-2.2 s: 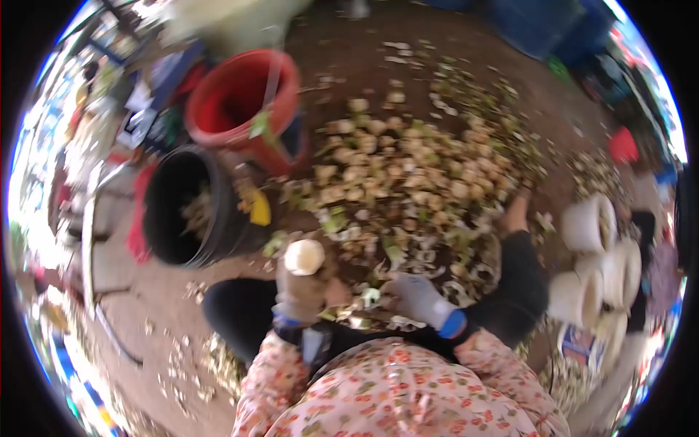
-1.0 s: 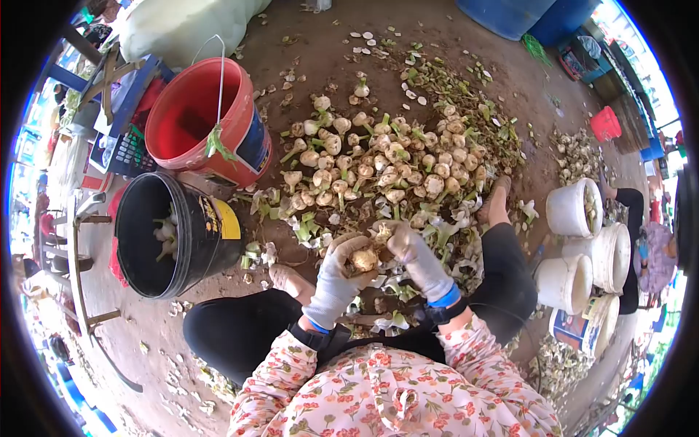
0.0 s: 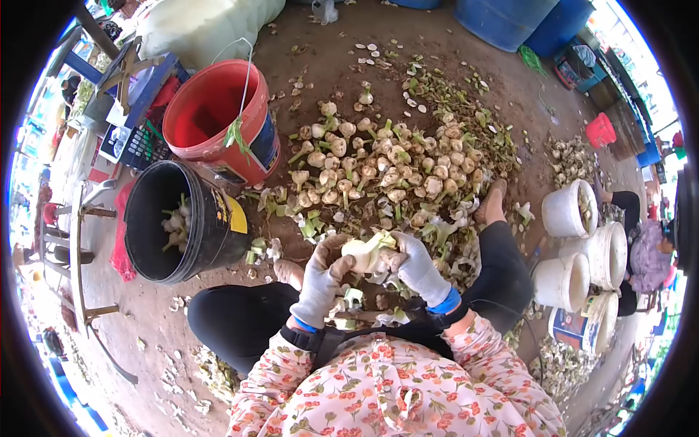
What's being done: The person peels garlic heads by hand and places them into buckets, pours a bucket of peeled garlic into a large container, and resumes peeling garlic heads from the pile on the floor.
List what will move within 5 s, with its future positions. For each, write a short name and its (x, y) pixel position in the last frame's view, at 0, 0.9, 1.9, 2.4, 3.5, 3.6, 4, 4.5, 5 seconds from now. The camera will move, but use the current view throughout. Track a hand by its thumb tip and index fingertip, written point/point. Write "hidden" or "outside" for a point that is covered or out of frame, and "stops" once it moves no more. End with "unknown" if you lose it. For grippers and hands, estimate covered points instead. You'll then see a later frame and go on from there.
garlic head with green stem: (358, 255) (316, 256) hidden hidden hidden hidden hidden hidden hidden
garlic head with green stem: hidden hidden (378, 230) (365, 257) (357, 256) (355, 255) (339, 269) (302, 246) hidden
left hand: (350, 258)/(345, 239) (304, 241)/(329, 238) (371, 236)/(366, 228) (376, 272)/(369, 242) (350, 256)/(347, 241) (339, 253)/(342, 241) (329, 246)/(355, 253) (273, 237)/(297, 233) (311, 208)/(322, 210)
right hand: (381, 251)/(378, 247) (390, 301)/(367, 291) (382, 239)/(383, 215) (371, 244)/(371, 240) (379, 257)/(377, 250) (381, 260)/(378, 258) (397, 277)/(372, 262) (402, 268)/(401, 262) (391, 181)/(392, 170)

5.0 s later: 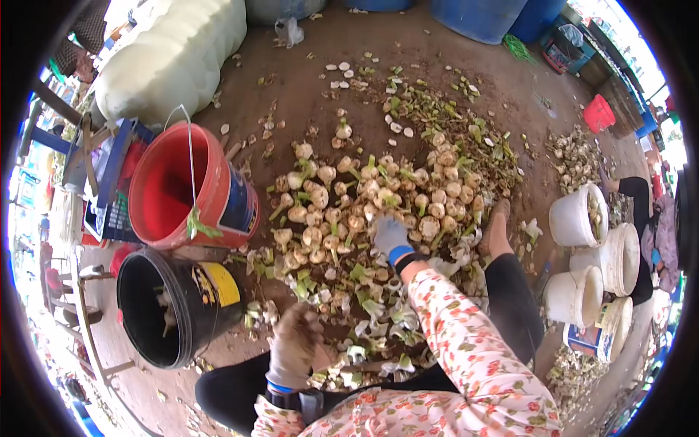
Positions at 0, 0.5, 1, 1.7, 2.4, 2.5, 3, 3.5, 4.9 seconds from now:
garlic head with green stem: hidden hidden (379, 206) (334, 340) (320, 347) (315, 351) (308, 375) (317, 361) hidden
left hand: (287, 309)/(301, 305) (345, 321)/(356, 318) (336, 311)/(342, 306) (353, 348)/(325, 324) (319, 355)/(310, 325) (327, 364)/(307, 327) (280, 383)/(317, 345) (331, 382)/(308, 335) (206, 201)/(181, 188)
right hand: (381, 233)/(381, 218) (386, 283)/(385, 274) (386, 216)/(385, 204) (342, 330)/(341, 322) (355, 347)/(348, 343) (349, 363)/(343, 360) (375, 361)/(377, 343) (338, 373)/(338, 358) (391, 320)/(386, 303)

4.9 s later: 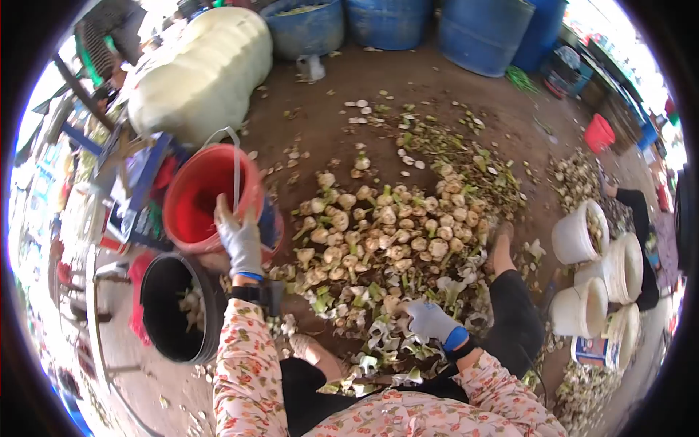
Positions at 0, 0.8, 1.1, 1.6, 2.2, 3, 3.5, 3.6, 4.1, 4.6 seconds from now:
red bucket's wire handle: (237, 175) (258, 221) stops
garlic head with green stem: hidden hidden hidden hidden hidden hidden (438, 254) (440, 267) (477, 364) (499, 398)
left hand: (249, 209)/(227, 197) (434, 191)/(428, 186) (431, 208)/(427, 208) (377, 205)/(371, 207) (384, 226)/(392, 222) (441, 250)/(439, 247) (428, 280)/(424, 252) (442, 295)/(430, 265) (475, 404)/(469, 375) (502, 416)/(504, 384)
right hand: (404, 323)/(399, 309) (471, 200)/(473, 193) (452, 211)/(456, 205) (424, 194)/(427, 192) (415, 221)/(416, 216) (480, 239)/(479, 230) (438, 260)/(432, 255) (431, 275)/(426, 270) (460, 370)/(462, 359) (494, 400)/(494, 403)

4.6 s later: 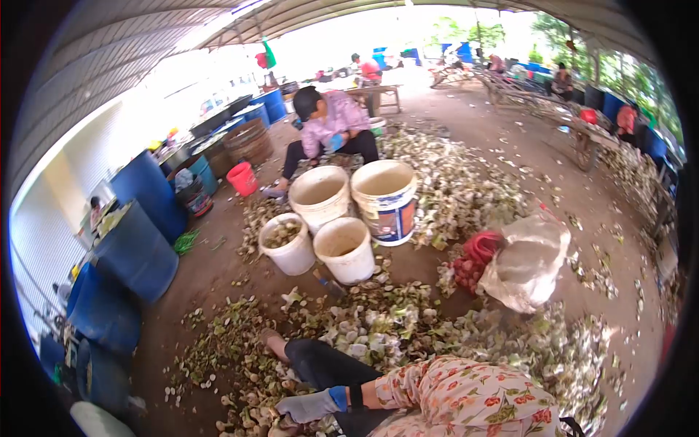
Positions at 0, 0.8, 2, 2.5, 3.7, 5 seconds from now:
garlic head with green stem: (278, 421) outside outside hidden hidden hidden
garlic head with green stem: hidden hidden hidden (281, 430) outside outside
left hand: (290, 423)/(271, 414) outside outside outside outside outside
right hand: (288, 421)/(293, 420) outside outside (299, 416)/(298, 413) outside outside

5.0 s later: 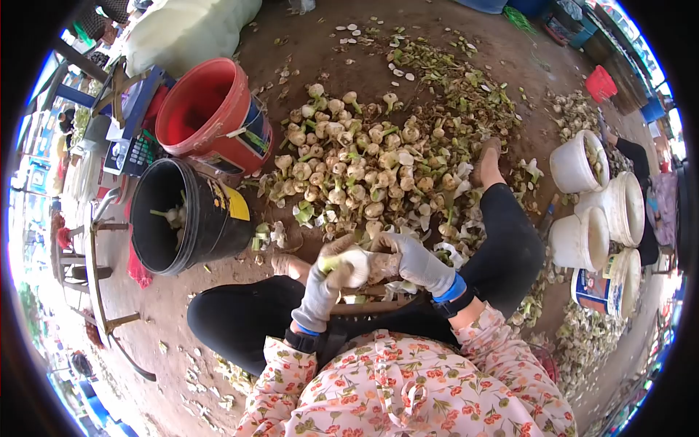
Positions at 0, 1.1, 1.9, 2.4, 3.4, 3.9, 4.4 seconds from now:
garlic head with green stem: (352, 268) (189, 181) hidden hidden hidden hidden hidden
garlic head with green stem: hidden hidden (365, 244) (348, 245) (325, 241) (157, 190) hidden
left hand: (349, 263)/(345, 236) (339, 207)/(350, 209) (374, 258)/(360, 228) (327, 238)/(353, 231) (302, 235)/(322, 233) (202, 213)/(220, 202) (315, 229)/(320, 223)
right hand: (371, 258)/(370, 257) (441, 219)/(448, 219) (371, 230)/(369, 233) (370, 244)/(368, 226) (384, 244)/(363, 238) (384, 226)/(384, 225) (363, 222)/(359, 220)

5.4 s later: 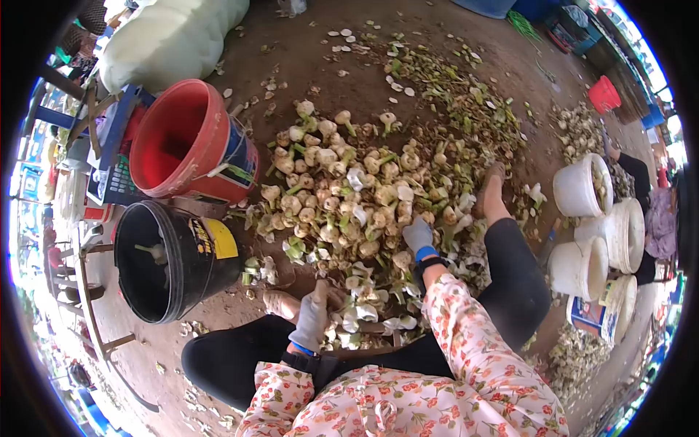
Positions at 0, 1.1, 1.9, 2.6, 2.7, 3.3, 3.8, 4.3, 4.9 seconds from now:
garlic head with green stem: hidden (350, 326) (340, 319) (341, 329) (337, 331) (337, 342) (296, 315) (325, 338) (314, 315)
left hand: (324, 284)/(338, 297) (356, 336)/(351, 306) (344, 328)/(334, 295) (336, 337)/(338, 309) (349, 339)/(341, 314) (323, 313)/(337, 319) (282, 304)/(295, 296) (315, 315)/(324, 307) (312, 303)/(315, 292)
right hand: (404, 226)/(412, 221) (364, 323)/(359, 318) (359, 317)/(356, 303) (369, 329)/(367, 329) (363, 337)/(359, 336) (357, 387)/(350, 377) (358, 344)/(351, 327) (323, 345)/(313, 317) (328, 341)/(319, 324)

